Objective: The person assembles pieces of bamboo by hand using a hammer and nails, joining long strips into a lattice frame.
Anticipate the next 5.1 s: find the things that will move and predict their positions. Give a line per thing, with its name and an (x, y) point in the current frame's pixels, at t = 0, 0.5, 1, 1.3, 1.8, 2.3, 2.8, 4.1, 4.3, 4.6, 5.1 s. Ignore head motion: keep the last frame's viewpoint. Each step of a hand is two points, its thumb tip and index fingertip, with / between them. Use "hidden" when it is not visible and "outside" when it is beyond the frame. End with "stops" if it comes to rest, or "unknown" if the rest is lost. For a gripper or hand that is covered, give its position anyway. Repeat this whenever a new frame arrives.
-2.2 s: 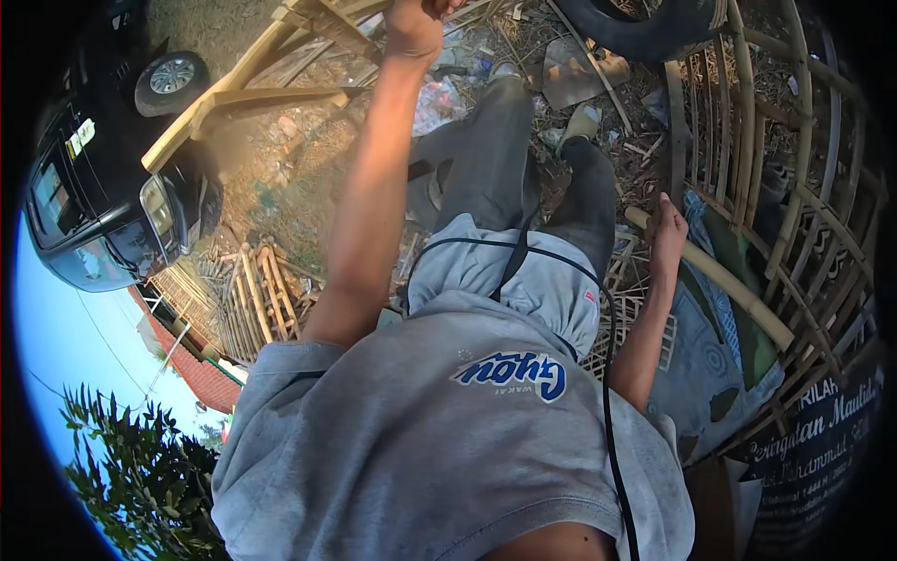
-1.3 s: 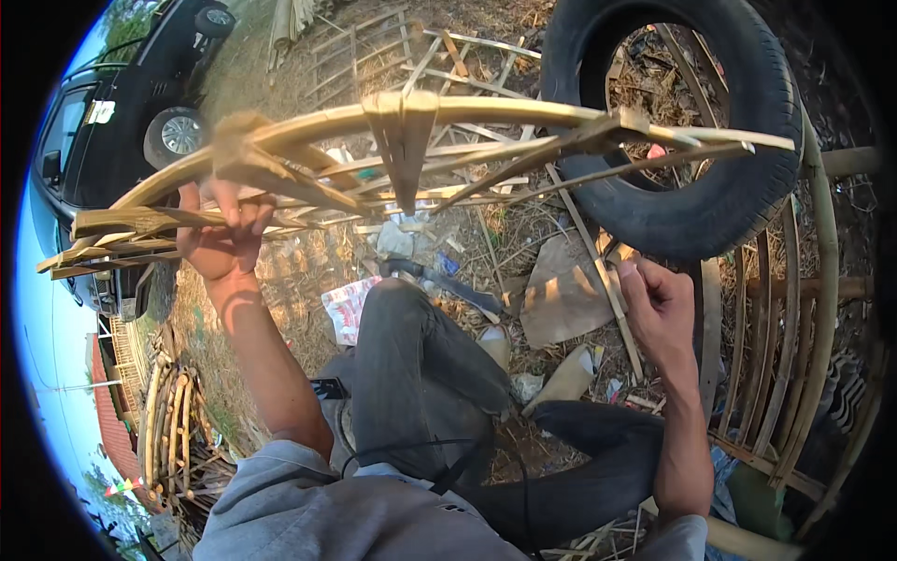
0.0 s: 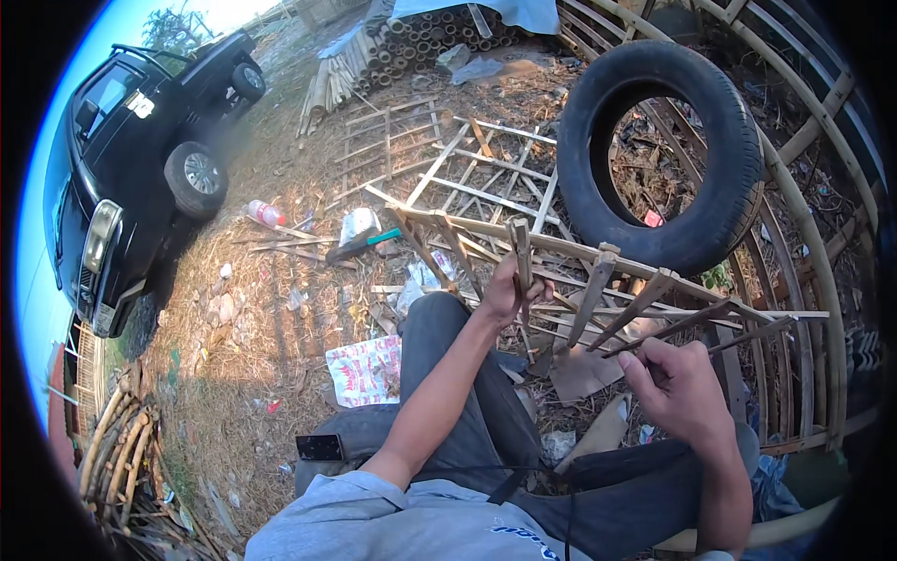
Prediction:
bamboo lattice frame with diagonal cross braces: (582, 288) (589, 285) (589, 283) (588, 287) (586, 287) (589, 287) (586, 284) (601, 288) (591, 280) (597, 274) (615, 286)
left hand: (524, 249)/(542, 268) (533, 242)/(558, 255) (532, 240)/(557, 254) (535, 243)/(558, 261) (525, 230)/(549, 255) (531, 232)/(555, 253) (527, 237)/(551, 252) (531, 235)/(555, 256) (535, 227)/(554, 252) (548, 221)/(563, 248) (611, 244)/(618, 278)
right hand: (629, 363)/(644, 379) (630, 388)/(651, 399) (630, 393)/(647, 397) (766, 340)/(767, 307) (783, 418)/(783, 375) (762, 422)/(756, 388) (780, 454)/(776, 427) (771, 410)/(760, 406) (751, 332)/(744, 339) (653, 392)/(661, 396) (636, 364)/(648, 376)

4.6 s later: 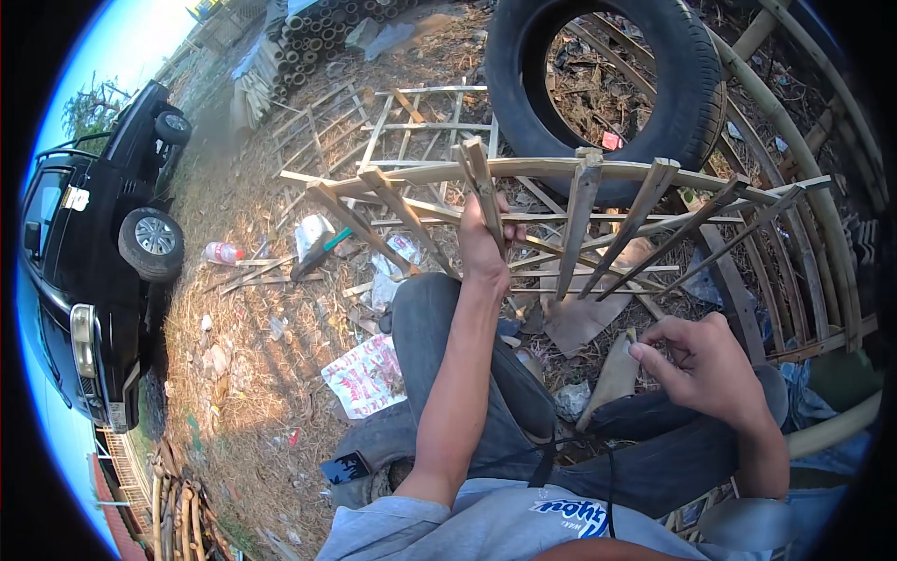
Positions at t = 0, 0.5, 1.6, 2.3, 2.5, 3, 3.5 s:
bamboo lattice frame with diagonal cross braces: (549, 227) (571, 241) (549, 219) (550, 222) (558, 219) (549, 220) (531, 239)
left hand: (478, 185)/(504, 208) (555, 194)/(573, 231) (432, 188)/(451, 180) (426, 198)/(457, 193) (450, 191)/(470, 189) (455, 190)/(473, 188) (446, 205)/(486, 200)
right hand: (645, 352)/(654, 351) (618, 320)/(636, 326) (619, 328)/(625, 331) (652, 251)/(605, 275) (666, 253)/(621, 267) (661, 300)/(626, 268) (652, 301)/(625, 282)

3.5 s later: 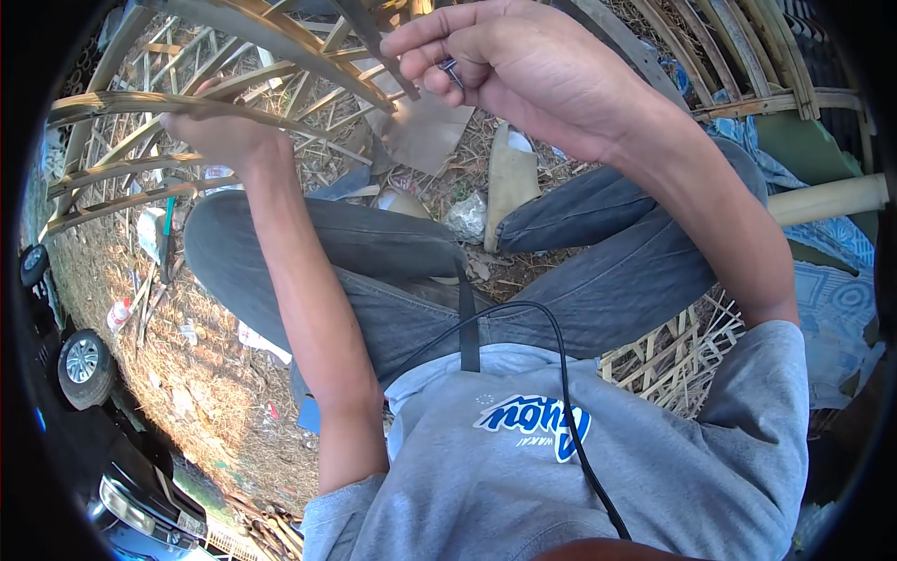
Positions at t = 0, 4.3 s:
bamboo lattice frame with diagonal cross braces: (287, 77) (229, 2)
left hand: (163, 125)/(208, 79) (188, 94)/(232, 7)
right hand: (457, 54)/(398, 49) outside

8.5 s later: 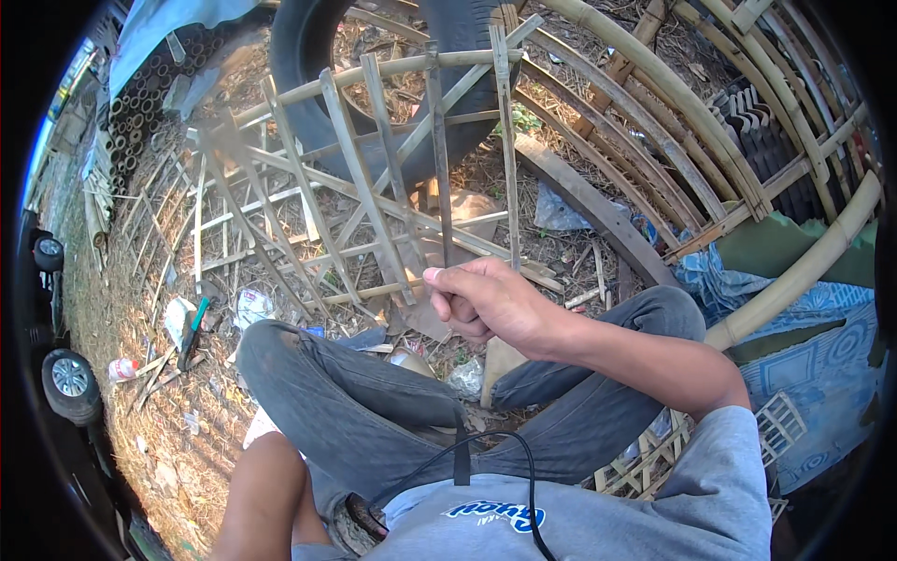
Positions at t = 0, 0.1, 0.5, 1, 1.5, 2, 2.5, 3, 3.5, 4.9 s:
small bunch of metal nails: hidden hidden (472, 253) (441, 264) (436, 277) (428, 280) (429, 264) (428, 265) (429, 262) (447, 272)
right hand: (430, 272)/(447, 314) (419, 270)/(433, 314) (472, 214)/(447, 229) (451, 266)/(427, 254) (448, 290)/(407, 259) (449, 284)/(411, 273) (451, 284)/(448, 265) (462, 257)/(470, 244) (475, 254)/(486, 248) (453, 260)/(460, 251)

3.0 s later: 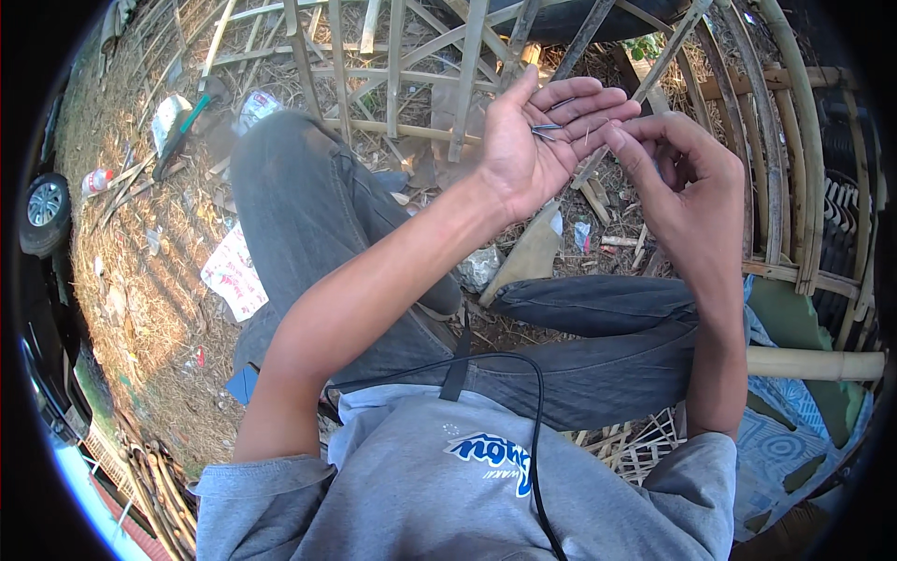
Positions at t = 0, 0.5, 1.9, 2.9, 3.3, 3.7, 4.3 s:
small bunch of metal nails: (547, 129) (544, 127) (552, 148) (547, 129) (552, 134) (560, 139) (554, 133)
left hand: (529, 65)/(593, 81) (542, 72)/(600, 89) (544, 89)/(602, 120) (527, 71)/(608, 83) (525, 73)/(610, 92) (534, 79)/(615, 100) (546, 92)/(595, 106)
right hand: (624, 147)/(635, 139) (622, 150)/(632, 151) (585, 141)/(593, 135) (564, 150)/(569, 125) (584, 140)/(584, 126) (581, 154)/(586, 136) (567, 144)/(562, 114)

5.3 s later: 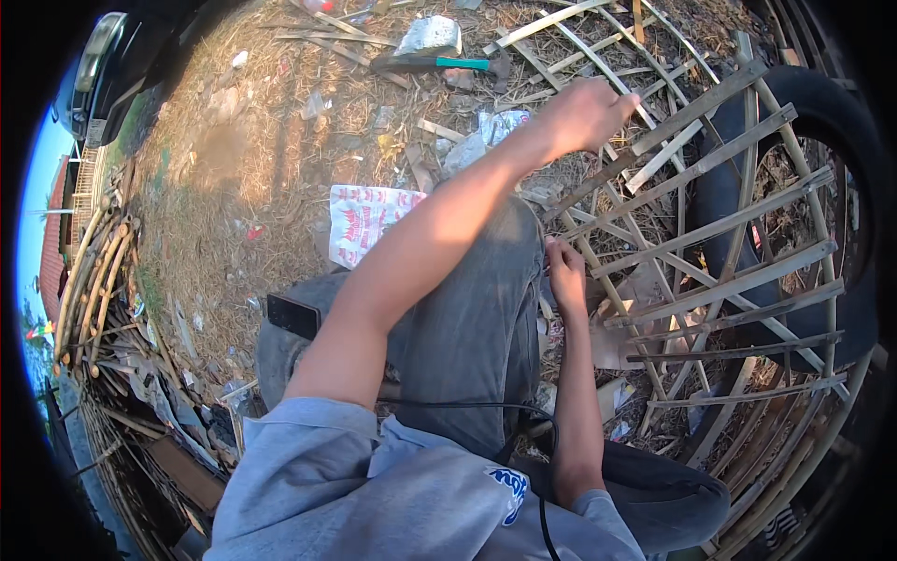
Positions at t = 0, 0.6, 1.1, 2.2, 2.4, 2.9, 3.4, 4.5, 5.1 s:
left hand: (636, 98)/(596, 131) (431, 68)/(440, 57) (454, 62)/(436, 65) (601, 261)/(599, 241) (589, 243)/(582, 232) (566, 223)/(556, 218) (573, 181)/(561, 182) unknown
right hand: (550, 240)/(540, 247) (566, 267)/(556, 272) (551, 250)/(540, 258) (598, 186)/(594, 208) (581, 191)/(575, 210) (581, 216)/(582, 234) (432, 179)/(450, 220) unknown

